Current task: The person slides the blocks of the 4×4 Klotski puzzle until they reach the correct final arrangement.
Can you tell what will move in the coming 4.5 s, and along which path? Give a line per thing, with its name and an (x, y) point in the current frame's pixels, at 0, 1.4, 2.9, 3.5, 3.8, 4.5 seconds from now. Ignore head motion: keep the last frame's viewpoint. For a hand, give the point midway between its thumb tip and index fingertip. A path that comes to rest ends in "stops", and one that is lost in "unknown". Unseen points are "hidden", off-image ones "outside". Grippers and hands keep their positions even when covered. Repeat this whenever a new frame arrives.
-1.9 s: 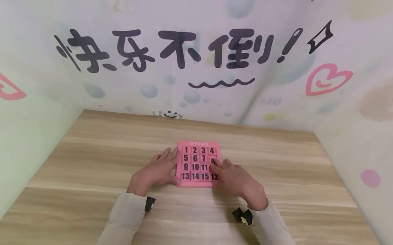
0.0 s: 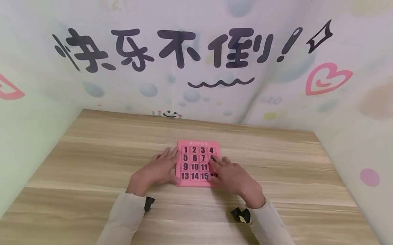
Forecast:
pink number 12 tile: (214, 176) (214, 176) (214, 176) (214, 172) (213, 171) (213, 168)
right hand: (208, 168) (211, 178) (211, 188) (212, 185) (213, 181) (211, 181)

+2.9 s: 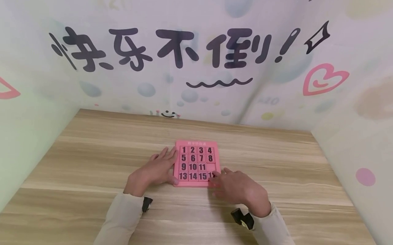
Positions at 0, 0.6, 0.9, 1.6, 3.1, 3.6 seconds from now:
pink number 12 tile: (212, 176) (212, 172) (212, 172) stops
right hand: (209, 188) (211, 185) (211, 181) stops

